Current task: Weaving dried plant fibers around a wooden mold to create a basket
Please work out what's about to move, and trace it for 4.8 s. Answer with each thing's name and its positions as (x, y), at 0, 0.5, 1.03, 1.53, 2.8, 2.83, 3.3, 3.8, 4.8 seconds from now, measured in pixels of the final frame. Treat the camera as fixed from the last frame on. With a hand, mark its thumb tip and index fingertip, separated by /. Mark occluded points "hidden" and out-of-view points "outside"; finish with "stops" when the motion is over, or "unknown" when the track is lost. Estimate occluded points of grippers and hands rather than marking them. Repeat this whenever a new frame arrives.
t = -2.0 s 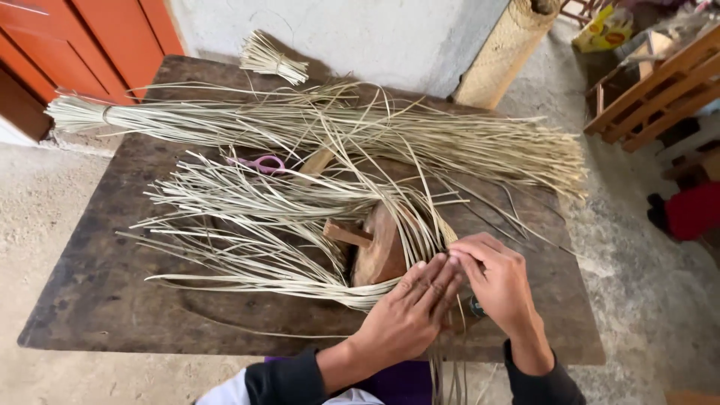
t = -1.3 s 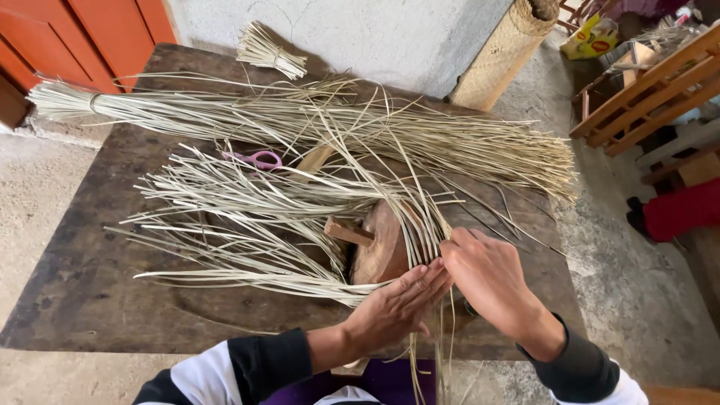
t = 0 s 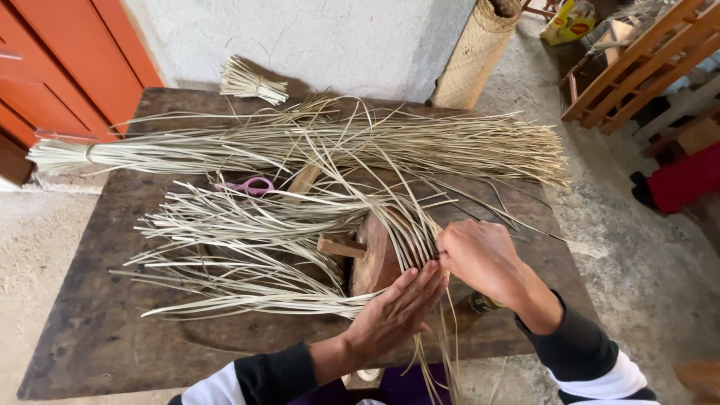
partly woven fiber basket on wooden mold: (407, 256) (403, 255) (405, 255) (407, 255) (427, 260) (429, 259) (466, 269) (432, 261) (411, 255)
left hand: (428, 327)/(445, 278) (431, 328)/(448, 280) (435, 328)/(450, 279) (434, 326)/(450, 281) (446, 328)/(459, 277) (449, 327)/(462, 277) (400, 341)/(410, 319) (409, 283)/(392, 278) (376, 295)/(377, 301)
right hand: (449, 253)/(461, 263) (445, 250)/(445, 261) (449, 254)/(455, 270) (443, 259)/(451, 261) unknown

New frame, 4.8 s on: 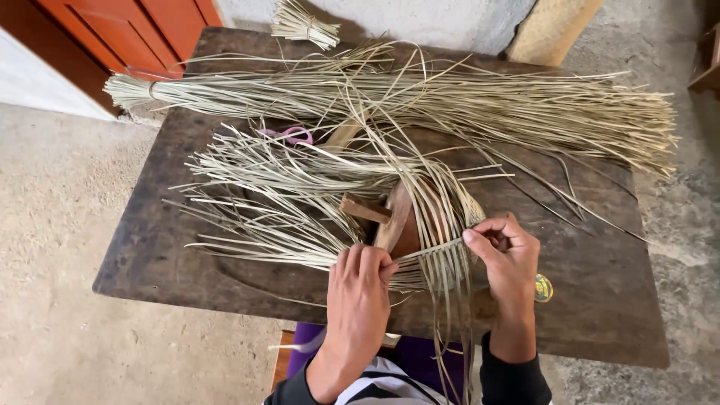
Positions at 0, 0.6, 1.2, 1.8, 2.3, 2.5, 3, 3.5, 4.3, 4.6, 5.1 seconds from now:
left hand: (389, 264)/(388, 271) (421, 261)/(416, 261) (416, 255)/(397, 264) (414, 255)/(396, 264) (410, 252)/(396, 253) (409, 254)/(398, 252) (409, 255)/(389, 219) (411, 251)/(400, 212) (413, 250)/(398, 217) (405, 250)/(395, 214) (406, 250)/(391, 214)
right hand: (466, 233)/(474, 233) (466, 232)/(474, 233) (465, 231)/(476, 232) (477, 231)/(478, 225) (469, 260)/(480, 248) (419, 268)/(426, 259) outside (437, 286)/(481, 206) (442, 245)/(472, 220) (468, 261)/(475, 214) (474, 238)/(477, 216)

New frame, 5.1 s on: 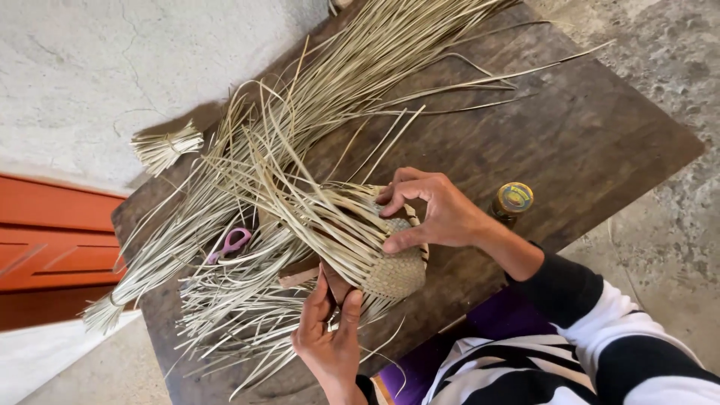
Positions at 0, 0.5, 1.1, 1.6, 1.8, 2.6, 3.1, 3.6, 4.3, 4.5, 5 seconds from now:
left hand: (359, 296)/(322, 276) (360, 297)/(324, 279) (363, 294)/(331, 280) (359, 294)/(329, 278) (360, 292)/(330, 278) (363, 292)/(333, 279) (364, 292)/(336, 277) (367, 293)/(338, 277) (365, 296)/(335, 277) stops
right hand: (393, 247)/(387, 219) (395, 233)/(385, 213) (390, 269)/(377, 214) (395, 284)/(372, 210) (385, 272)/(377, 214) (382, 285)/(369, 206) (369, 280)/(375, 209) (380, 293)/(374, 207) (380, 293)/(373, 209) (384, 293)/(393, 216) (382, 291)/(400, 243)

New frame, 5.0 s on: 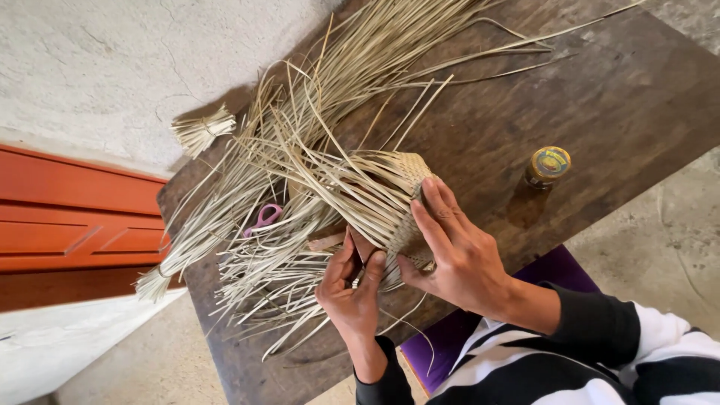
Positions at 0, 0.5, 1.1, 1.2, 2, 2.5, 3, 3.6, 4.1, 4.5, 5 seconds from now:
partly woven fiber basket on wooden mold: (394, 214) (384, 218) (379, 212) (381, 209) (378, 205) (372, 212) (374, 219) (375, 218) stops
right hand: (399, 251)/(415, 201) (421, 229)/(419, 203) (408, 206)/(407, 199) (404, 209)/(406, 198) (404, 212)/(407, 197) (401, 218)/(405, 201) (403, 226)/(407, 207) (401, 235)/(411, 207) (399, 236)/(409, 207) (396, 243)/(412, 208) (391, 251)/(409, 208)

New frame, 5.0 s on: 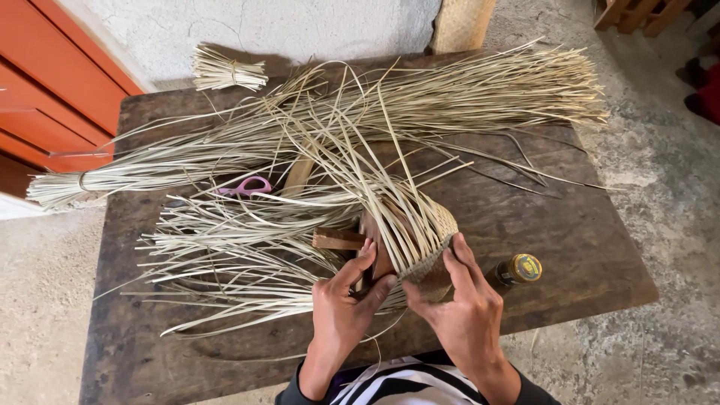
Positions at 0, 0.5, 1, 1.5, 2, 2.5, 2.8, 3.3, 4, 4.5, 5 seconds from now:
left hand: (392, 282)/(373, 248) (393, 281)/(373, 247) (392, 284)/(371, 246) (393, 283)/(371, 245) (392, 284)/(373, 247) (392, 285)/(369, 250) (387, 283)/(367, 247) (388, 279)/(368, 249) (388, 281)/(367, 254) (385, 280)/(362, 260) (389, 278)/(369, 250)
right hand: (406, 280)/(446, 251) (409, 279)/(446, 250) (414, 274)/(447, 250) (413, 275)/(446, 251) (408, 281)/(445, 250) (421, 287)/(450, 249) (436, 275)/(446, 225) (433, 273)/(441, 223) (451, 280)/(446, 225) (450, 255)/(448, 225) (444, 254)/(443, 223)

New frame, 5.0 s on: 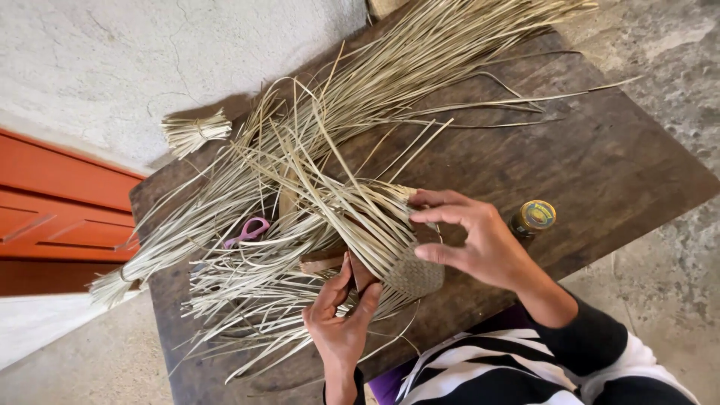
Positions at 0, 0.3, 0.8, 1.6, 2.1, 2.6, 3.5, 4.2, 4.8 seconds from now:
right hand: (416, 251)/(410, 217) (412, 257)/(413, 218) (411, 259)/(410, 224) (404, 266)/(408, 225) (402, 271)/(409, 225) (400, 273)/(408, 222) (398, 280)/(408, 223) stops

